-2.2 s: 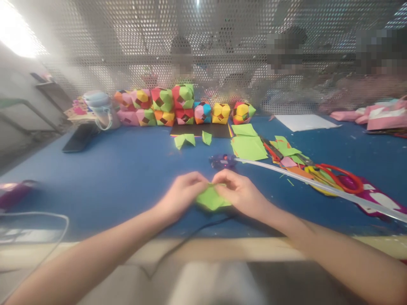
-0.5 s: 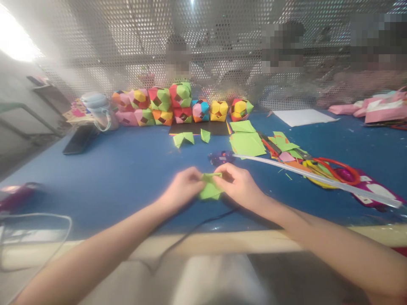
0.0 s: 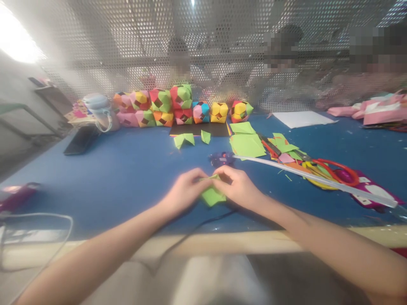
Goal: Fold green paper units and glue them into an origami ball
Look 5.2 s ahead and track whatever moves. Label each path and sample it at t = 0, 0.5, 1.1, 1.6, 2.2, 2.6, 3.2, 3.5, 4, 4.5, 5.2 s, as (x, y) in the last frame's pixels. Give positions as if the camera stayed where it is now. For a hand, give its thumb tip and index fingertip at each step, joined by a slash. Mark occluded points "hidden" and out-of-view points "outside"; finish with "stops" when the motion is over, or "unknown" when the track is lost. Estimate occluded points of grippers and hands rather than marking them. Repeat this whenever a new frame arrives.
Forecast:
folded green paper unit: (213, 192) (207, 182) (204, 179) (198, 174) stops
blue hot glue gun: (222, 159) (222, 159) (223, 159) (227, 163) (226, 169) (224, 172) (224, 173) (224, 173) (224, 173) (222, 174) (226, 173)
left hand: (211, 181)/(209, 186) (203, 173)/(202, 178) (202, 170)/(199, 175) (196, 166)/(193, 171) stops
right hand: (213, 181)/(214, 183) (220, 177)/(226, 184) (223, 168)/(219, 163) (221, 170)/(218, 167) (219, 178)/(227, 180) (218, 180)/(225, 181) (219, 180)/(225, 181) (218, 180)/(226, 181) (219, 179)/(227, 182) stops

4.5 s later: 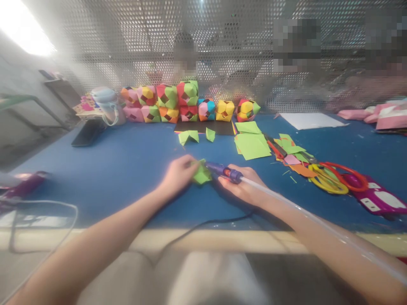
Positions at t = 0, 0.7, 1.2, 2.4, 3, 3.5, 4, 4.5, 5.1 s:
folded green paper unit: (202, 173) (201, 171) (202, 172) (202, 173) (201, 174) (202, 174) (203, 175) (205, 177) (209, 182)
blue hot glue gun: (226, 172) (229, 171) (230, 171) (228, 170) (227, 172) (231, 162) stops
left hand: (198, 165)/(197, 169) (197, 164)/(196, 169) (197, 165)/(196, 169) (197, 165)/(196, 169) (198, 165)/(197, 170) (198, 165)/(197, 169) (199, 167)/(198, 171) (201, 169)/(200, 173) (207, 173)/(205, 176)
right hand: (222, 179)/(230, 183) (223, 177)/(232, 181) (224, 176)/(232, 180) (223, 176)/(231, 180) (222, 179)/(230, 182) (224, 169)/(224, 168) (225, 166)/(223, 163) (235, 173)/(252, 183) (228, 178)/(236, 184)

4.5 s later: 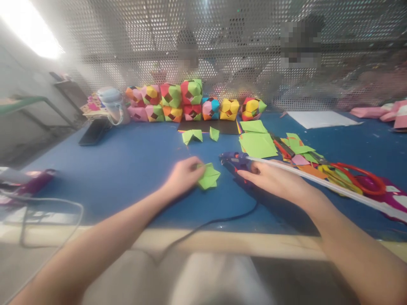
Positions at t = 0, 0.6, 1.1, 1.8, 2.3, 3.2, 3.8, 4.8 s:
folded green paper unit: (209, 176) (212, 182) (217, 190) (219, 188) (218, 190) (219, 190) (220, 187) (220, 193)
left hand: (204, 169)/(203, 172) (210, 172)/(208, 176) (216, 179)/(214, 184) (216, 177)/(214, 180) (215, 180)/(213, 183) (216, 181)/(214, 184) (217, 177)/(214, 179) (219, 181)/(215, 183)
right hand: (239, 173)/(257, 183) (232, 178)/(240, 184) (226, 184)/(227, 187) (224, 182)/(228, 188) (224, 186)/(226, 188) (223, 183)/(225, 188) (223, 180)/(224, 181) (226, 183)/(219, 185)

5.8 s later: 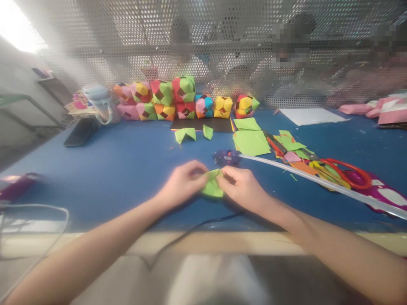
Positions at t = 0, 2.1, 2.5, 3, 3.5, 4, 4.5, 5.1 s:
folded green paper unit: (212, 184) hidden (192, 166) stops
blue hot glue gun: (226, 158) (225, 161) (222, 168) stops
right hand: (219, 178)/(223, 186) (221, 169)/(217, 166) (218, 175)/(223, 178) (218, 175)/(224, 179) stops

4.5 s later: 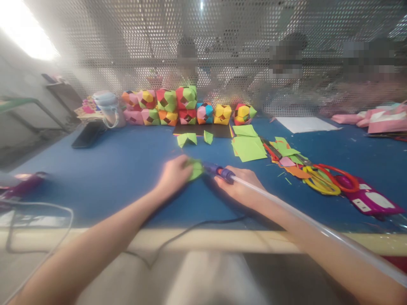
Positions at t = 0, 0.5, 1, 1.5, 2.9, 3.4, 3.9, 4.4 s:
folded green paper unit: (195, 169) (194, 170) (193, 167) (194, 167) (210, 190) (212, 195) (209, 190) (215, 196)
blue hot glue gun: (219, 172) (220, 172) (226, 165) (227, 161) stops
left hand: (189, 167)/(185, 172) (189, 168)/(185, 172) (191, 165)/(190, 168) (194, 164)/(193, 165) (206, 176)/(207, 179) (210, 181)/(210, 182) (206, 178)/(205, 181) (212, 187)/(213, 186)
right hand: (217, 178)/(224, 182) (217, 178)/(225, 182) (221, 172)/(222, 175) (224, 167)/(227, 169) (216, 180)/(214, 182) (216, 180)/(218, 179) (215, 177)/(214, 179) (219, 182)/(219, 187)

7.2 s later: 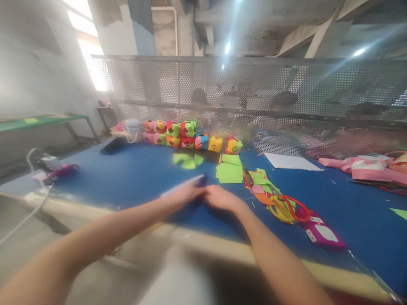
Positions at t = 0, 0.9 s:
blue hot glue gun: (201, 181) (136, 143)
left hand: (208, 191)/(203, 193) (140, 153)/(137, 152)

